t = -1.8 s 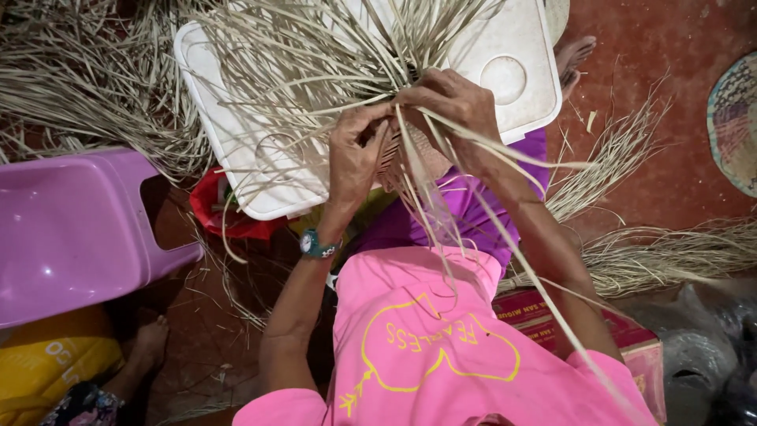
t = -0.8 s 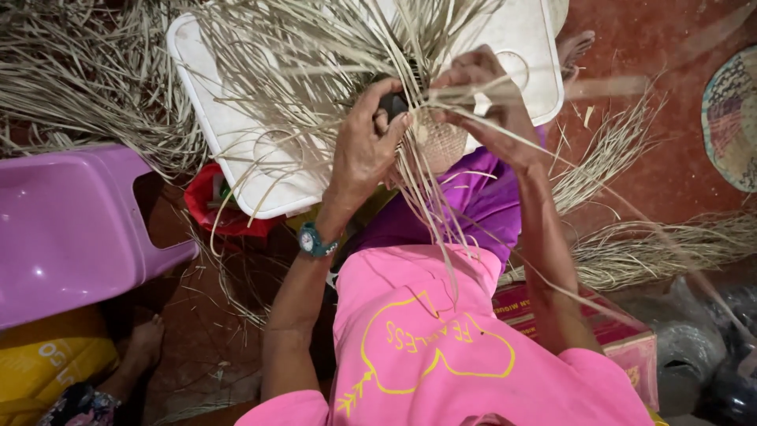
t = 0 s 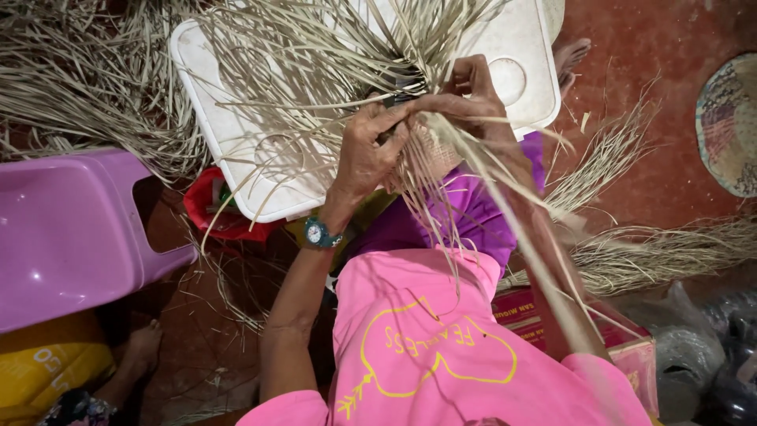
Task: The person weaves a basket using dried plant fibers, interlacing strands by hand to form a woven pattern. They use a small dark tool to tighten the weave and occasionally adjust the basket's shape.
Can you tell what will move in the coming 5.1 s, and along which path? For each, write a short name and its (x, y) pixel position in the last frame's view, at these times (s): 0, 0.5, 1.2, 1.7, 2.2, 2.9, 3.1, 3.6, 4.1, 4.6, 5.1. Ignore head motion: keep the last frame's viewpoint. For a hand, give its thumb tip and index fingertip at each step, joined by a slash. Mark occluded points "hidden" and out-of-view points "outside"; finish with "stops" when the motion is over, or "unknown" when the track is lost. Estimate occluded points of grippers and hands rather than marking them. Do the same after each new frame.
partly woven straw basket with loose strands: (416, 121) (415, 119) (422, 119) (425, 119) (424, 118) (432, 114) (430, 115) (426, 117) (428, 117) (431, 116) (431, 123)
left hand: (407, 125)/(409, 101) (408, 119)/(396, 94) (408, 122)/(397, 100) (417, 113)/(397, 97) (424, 112)/(399, 100) (406, 116)/(410, 85) (410, 109)/(408, 91) (416, 112)/(412, 90) (424, 108)/(413, 91) (420, 82)/(409, 78) (427, 112)/(393, 103)
right hand: (421, 120)/(421, 105) (424, 128)/(436, 113) (432, 101)/(443, 95) (432, 133)/(442, 128) (443, 115)/(457, 102) (525, 13)/(511, 36) (457, 98)/(454, 95) (443, 117)/(441, 113) (467, 178)/(454, 160) (418, 152)/(420, 138) (438, 129)/(448, 99)

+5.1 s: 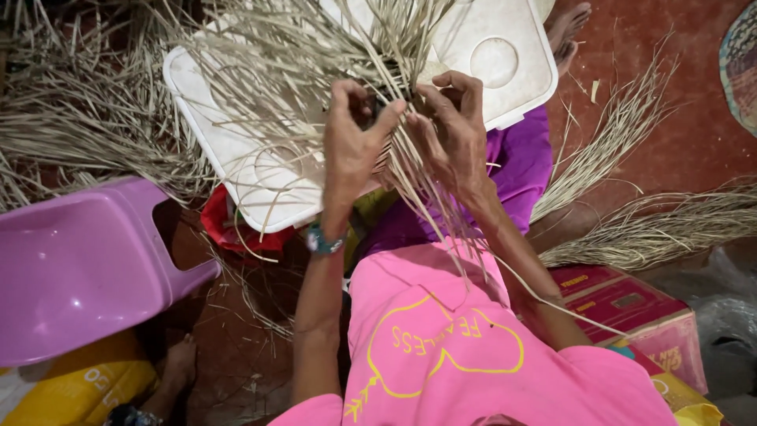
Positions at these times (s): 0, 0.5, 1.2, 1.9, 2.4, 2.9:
left hand: (399, 101)/(366, 97) (393, 93)/(371, 99) (374, 130)/(365, 113) (359, 127)/(363, 105) (372, 118)/(359, 97) (377, 121)/(363, 90)
right hand: (411, 116)/(417, 85) (410, 118)/(406, 99) (412, 131)/(395, 119) (438, 116)/(395, 106) (396, 124)/(386, 109) (390, 123)/(388, 109)

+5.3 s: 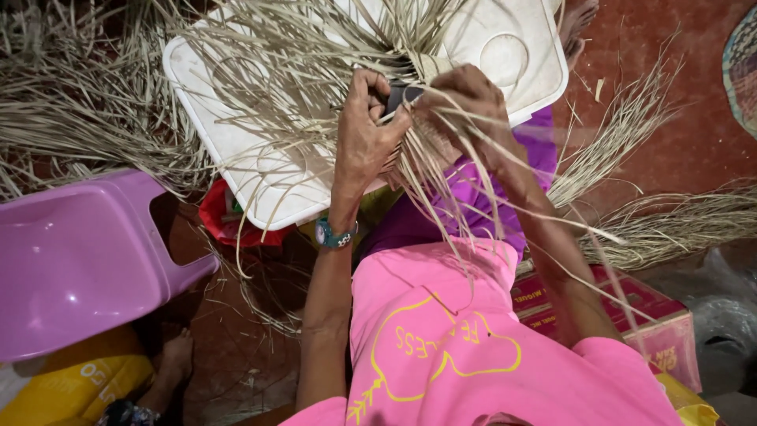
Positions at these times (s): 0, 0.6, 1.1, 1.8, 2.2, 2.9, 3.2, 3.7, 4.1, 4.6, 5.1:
partly woven straw basket with loose strands: (414, 116) (421, 114) (421, 114) (423, 111) (428, 106) (426, 107) (427, 108) (425, 107) (424, 108) (421, 109) (416, 109)
left hand: (406, 107)/(387, 96) (413, 106)/(387, 93) (416, 104)/(385, 93) (417, 96)/(380, 89) (420, 93)/(368, 70) (417, 92)/(391, 80) (417, 92)/(400, 77) (419, 90)/(397, 85) (416, 93)/(397, 78) (417, 92)/(409, 71) (421, 101)/(349, 83)
right hand: (419, 112)/(420, 94) (428, 89)/(436, 72) (413, 94)/(423, 75) (426, 85)/(434, 68) (430, 70)/(435, 66) (435, 102)/(433, 75) (440, 111)/(430, 79) (434, 107)/(423, 77) (426, 102)/(423, 83) (429, 100)/(422, 65) (505, 171)/(492, 174)

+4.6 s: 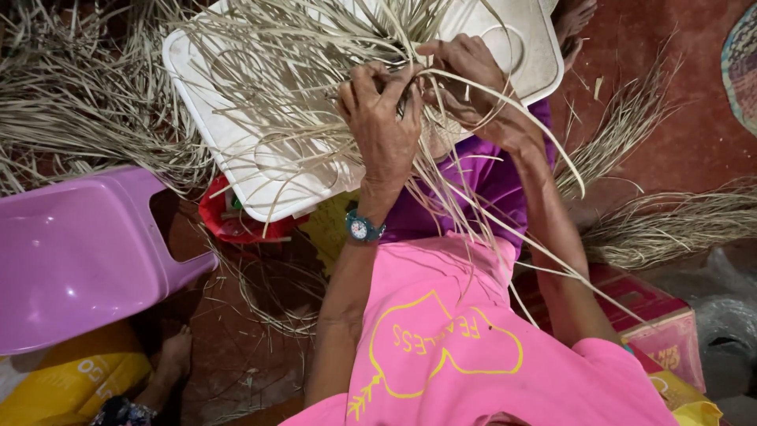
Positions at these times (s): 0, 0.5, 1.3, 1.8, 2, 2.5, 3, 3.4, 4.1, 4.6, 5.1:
partly woven straw basket with loose strands: (419, 101) (414, 101) (412, 105) (415, 104) (416, 102) (419, 107) (410, 114) stops
left hand: (415, 85)/(407, 64) (419, 92)/(348, 76) (410, 86)/(395, 74) (414, 90)/(383, 68) (413, 87)/(373, 61) (405, 77)/(355, 61) (409, 93)/(329, 56) (372, 123)/(369, 92) (384, 94)/(374, 83) (378, 95)/(373, 85) (384, 102)/(381, 87)
right hand: (426, 90)/(419, 55) (501, 159)/(490, 163) (418, 86)/(409, 72) (407, 83)/(420, 72) (413, 74)/(419, 77) (480, 45)/(463, 45) (427, 118)/(414, 85) (403, 113)/(405, 92) (402, 104)/(401, 97) (397, 88)/(396, 90) (391, 88)/(394, 81)

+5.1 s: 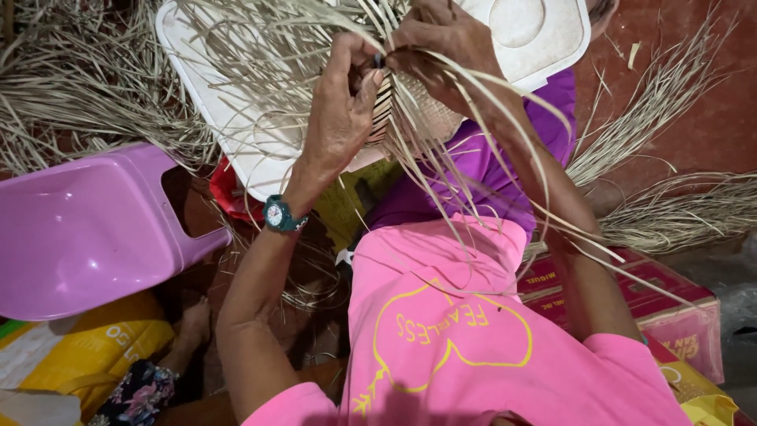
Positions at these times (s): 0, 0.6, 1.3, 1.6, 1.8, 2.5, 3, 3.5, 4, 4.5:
left hand: (381, 70)/(377, 53) (395, 75)/(388, 45) (399, 73)/(401, 38) (396, 78)/(412, 55) (397, 73)/(403, 40) (399, 71)/(383, 59) (398, 71)/(379, 60) (399, 63)/(369, 58) (405, 69)/(375, 55) (407, 59)/(373, 52)
right hand: (392, 54)/(395, 46) (396, 58)/(397, 36) (422, 67)/(424, 42) (407, 90)/(415, 50) (411, 71)/(413, 48) (402, 52)/(409, 46) (395, 54)/(401, 43) (410, 71)/(414, 40) (399, 54)/(404, 41) (435, 65)/(443, 43)

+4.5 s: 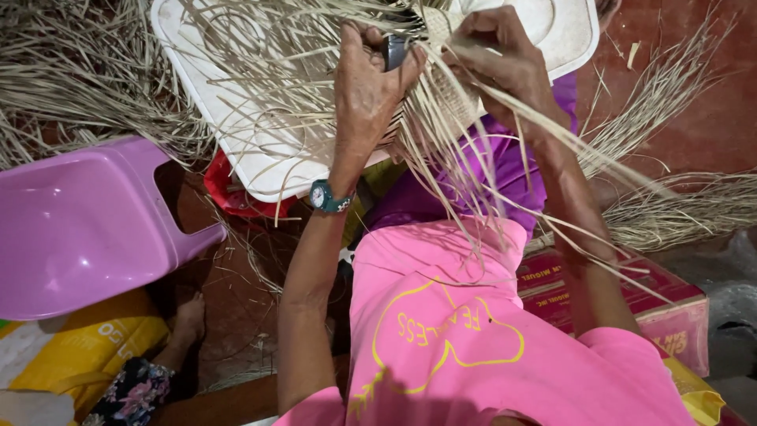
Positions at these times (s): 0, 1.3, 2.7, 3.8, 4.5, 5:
partly woven straw basket with loose strands: (428, 78) (419, 72) (420, 74) (436, 65) (438, 51) (439, 49)
left hand: (419, 50)/(383, 42) (409, 38)/(351, 20) (426, 55)/(363, 32) (413, 70)/(371, 58) (414, 64)/(385, 63) (406, 68)/(396, 61)
right hand: (448, 57)/(459, 34) (443, 48)/(431, 26) (446, 61)/(434, 55) (443, 117)/(445, 99) (443, 94)/(431, 86) (450, 86)/(436, 53)

